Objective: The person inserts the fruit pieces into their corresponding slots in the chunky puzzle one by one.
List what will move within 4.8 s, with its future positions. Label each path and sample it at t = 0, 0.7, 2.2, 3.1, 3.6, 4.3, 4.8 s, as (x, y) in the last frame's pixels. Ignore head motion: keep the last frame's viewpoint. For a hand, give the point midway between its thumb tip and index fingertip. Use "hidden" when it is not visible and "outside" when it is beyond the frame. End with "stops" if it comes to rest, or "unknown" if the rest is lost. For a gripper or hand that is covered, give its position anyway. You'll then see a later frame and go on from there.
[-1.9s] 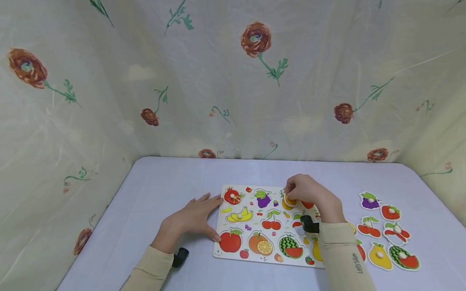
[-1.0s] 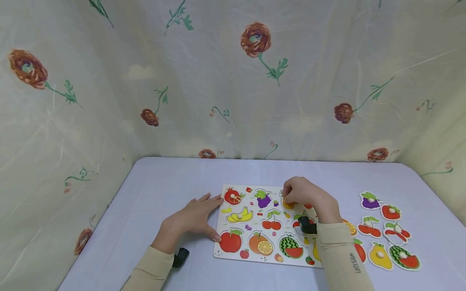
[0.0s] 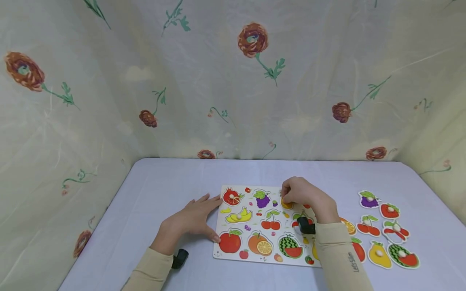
right hand: (288, 196) (289, 195) (316, 181) (334, 180) (348, 181) (361, 189) (368, 193)

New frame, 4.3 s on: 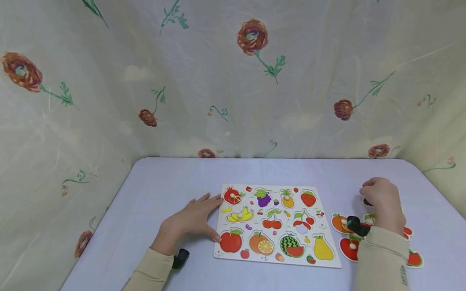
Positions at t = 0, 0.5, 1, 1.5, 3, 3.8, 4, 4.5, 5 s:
purple grape puzzle piece: (367, 200) (369, 199) (367, 198) (362, 195) (323, 184) (299, 187) (293, 188) (279, 192) (274, 196)
right hand: (363, 187) (370, 192) (369, 193) (363, 189) (325, 180) (304, 182) (298, 183) (285, 187) (280, 190)

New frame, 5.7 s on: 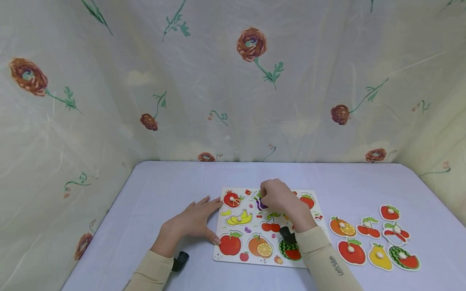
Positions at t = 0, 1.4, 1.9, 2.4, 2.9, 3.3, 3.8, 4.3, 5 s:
right hand: (270, 196) (265, 197) (268, 195) (274, 194) (285, 191) (299, 187) (315, 186) (330, 188) (349, 191)

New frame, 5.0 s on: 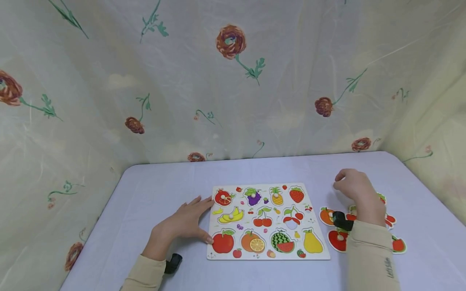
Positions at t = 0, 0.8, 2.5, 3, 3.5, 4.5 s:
strawberry puzzle piece: (382, 199) hidden hidden (371, 198) (365, 195) (338, 187)
right hand: (336, 182) (357, 182) unknown

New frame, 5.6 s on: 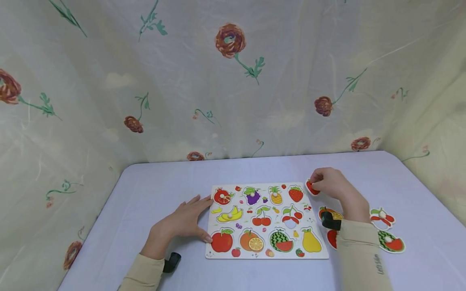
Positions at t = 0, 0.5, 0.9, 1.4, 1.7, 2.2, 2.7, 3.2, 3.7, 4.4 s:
strawberry puzzle piece: (313, 188) (304, 190) (298, 193) stops
right hand: (314, 182) (307, 185) (302, 187) (298, 188) (298, 189) (298, 189) (298, 189) (302, 188) (315, 189) (325, 202)

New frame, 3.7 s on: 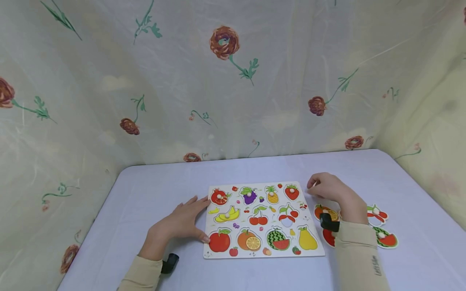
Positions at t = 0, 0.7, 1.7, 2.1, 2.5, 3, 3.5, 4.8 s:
orange fruit puzzle piece: (325, 213) (325, 213) (323, 214) (323, 214) (322, 211) (317, 209) (303, 212) (270, 221)
right hand: (310, 188) (320, 200) (326, 208) (326, 207) (324, 204) (318, 202) (306, 202) (278, 210)

